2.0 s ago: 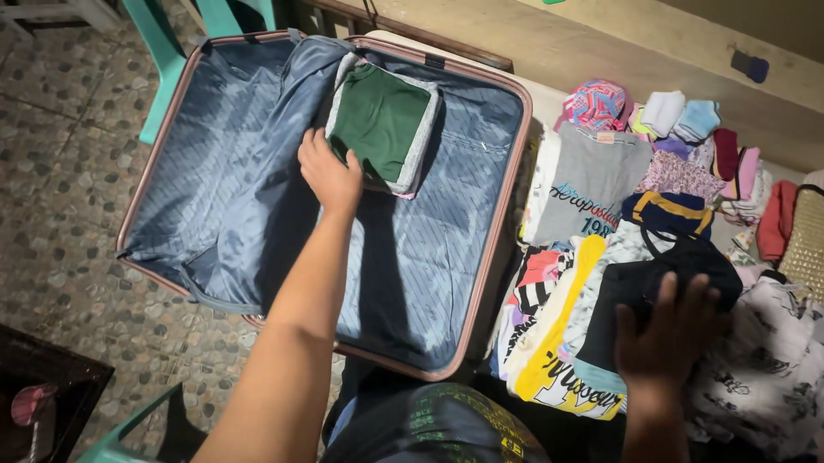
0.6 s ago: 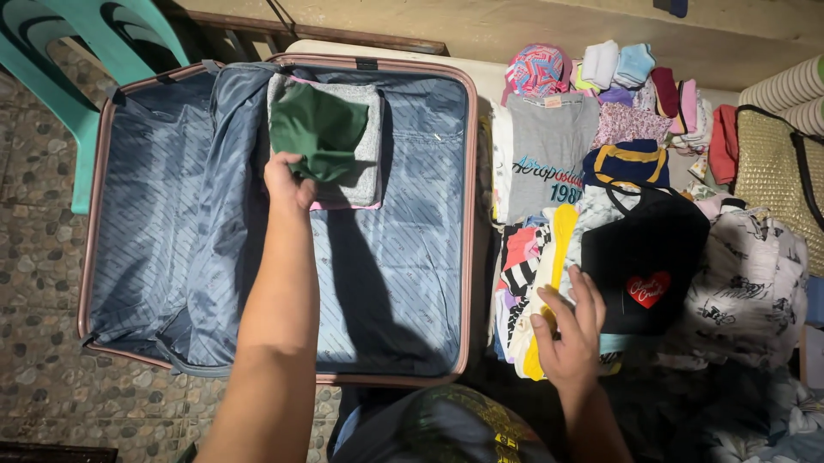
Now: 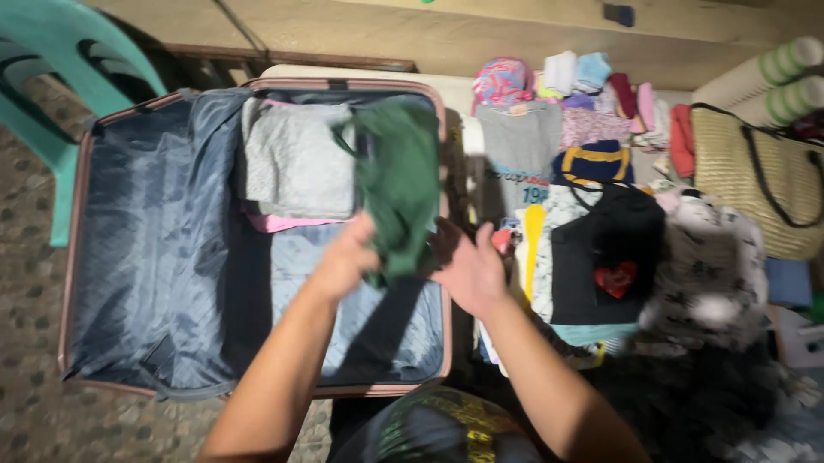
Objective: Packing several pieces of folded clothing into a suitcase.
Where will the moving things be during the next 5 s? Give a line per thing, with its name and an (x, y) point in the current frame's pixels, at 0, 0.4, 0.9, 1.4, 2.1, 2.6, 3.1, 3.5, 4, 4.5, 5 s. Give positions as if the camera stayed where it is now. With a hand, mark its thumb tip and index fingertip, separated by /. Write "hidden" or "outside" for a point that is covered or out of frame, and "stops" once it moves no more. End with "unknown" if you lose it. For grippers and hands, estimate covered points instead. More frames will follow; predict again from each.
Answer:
dark green top: (395, 186) (480, 244) (520, 313) (622, 279) (601, 258) (613, 249) stops
heather gray shorts: (299, 159) (299, 159) (299, 159) (299, 159) (299, 159) (299, 159) (312, 149) (310, 143) (482, 259) (511, 278) (537, 326)
left hand: (375, 263)/(398, 214) (437, 324)/(447, 287) (489, 320)/(483, 303) (629, 266)/(605, 215) (570, 296)/(577, 256) (270, 195)/(247, 210) (272, 166)/(270, 182) (286, 160)/(271, 139) (482, 310)/(508, 265) (428, 279)/(413, 253) (471, 309)/(468, 278)
right hand: (490, 225)/(434, 218) (477, 230)/(476, 208) (508, 322)/(515, 300) (654, 258)/(688, 239) (587, 281)/(604, 238) (621, 294)/(640, 259) (610, 305)/(625, 273) (586, 296)/(592, 268) (511, 232)/(473, 220) (541, 249)/(507, 233) (635, 308)/(554, 285)

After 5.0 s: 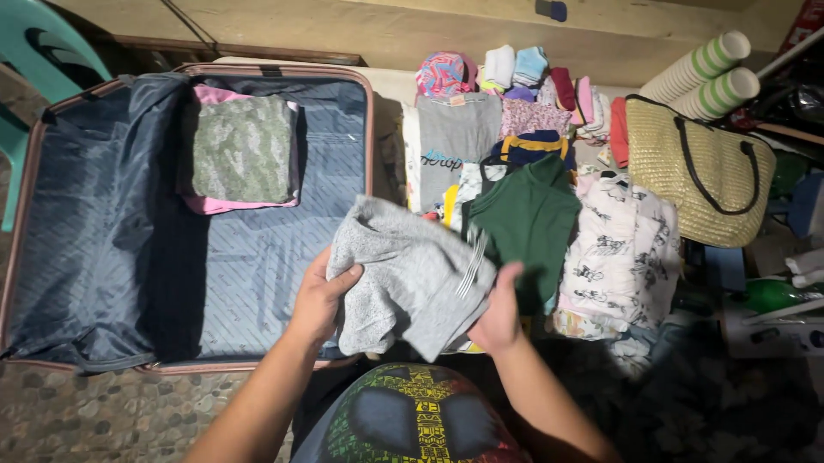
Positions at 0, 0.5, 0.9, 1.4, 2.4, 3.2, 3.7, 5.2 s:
heather gray shorts: (406, 277) (531, 290) (496, 229) (495, 207) (515, 210) stops
green camouflage garment: (243, 150) (243, 150) (243, 150) (243, 150) (243, 138) (267, 221) (334, 269) (495, 207)
left hand: (360, 268)/(363, 240) (452, 303)/(453, 263) (501, 269)/(516, 290) (317, 216)/(318, 220) (287, 187)/(256, 144) (227, 249)/(249, 219) (250, 282)/(277, 275) (400, 258)/(406, 256)
right hand: (510, 263)/(446, 247) (574, 295)/(580, 270) (490, 176)/(443, 140) (474, 231)/(501, 174) (482, 279)/(498, 231) (376, 245)/(339, 269) (387, 256)/(368, 235) (487, 224)/(492, 184)

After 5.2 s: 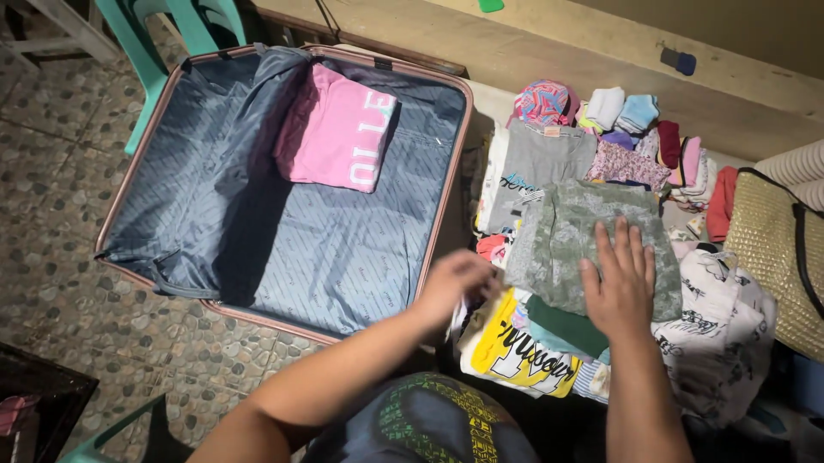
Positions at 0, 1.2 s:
left hand: (484, 270)/(489, 270) (342, 177)/(332, 189)
right hand: (584, 262)/(600, 223) (578, 287)/(602, 251)

